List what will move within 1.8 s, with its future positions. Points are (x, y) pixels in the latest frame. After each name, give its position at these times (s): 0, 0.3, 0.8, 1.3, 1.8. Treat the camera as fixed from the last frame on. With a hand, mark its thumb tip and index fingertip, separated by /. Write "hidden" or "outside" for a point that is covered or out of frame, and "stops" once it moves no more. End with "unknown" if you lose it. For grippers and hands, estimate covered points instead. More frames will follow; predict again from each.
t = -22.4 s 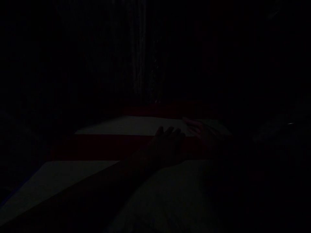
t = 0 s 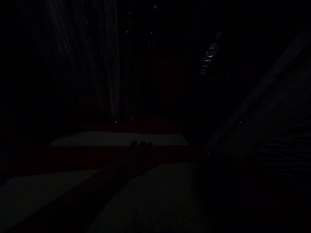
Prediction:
red fringed scarf: (117, 157) (117, 157) (123, 160) (143, 158) (142, 158)
left hand: (155, 167)/(156, 150) (150, 158)/(153, 143) (141, 163)/(141, 146) (133, 157)/(134, 144) (130, 158)/(131, 144)

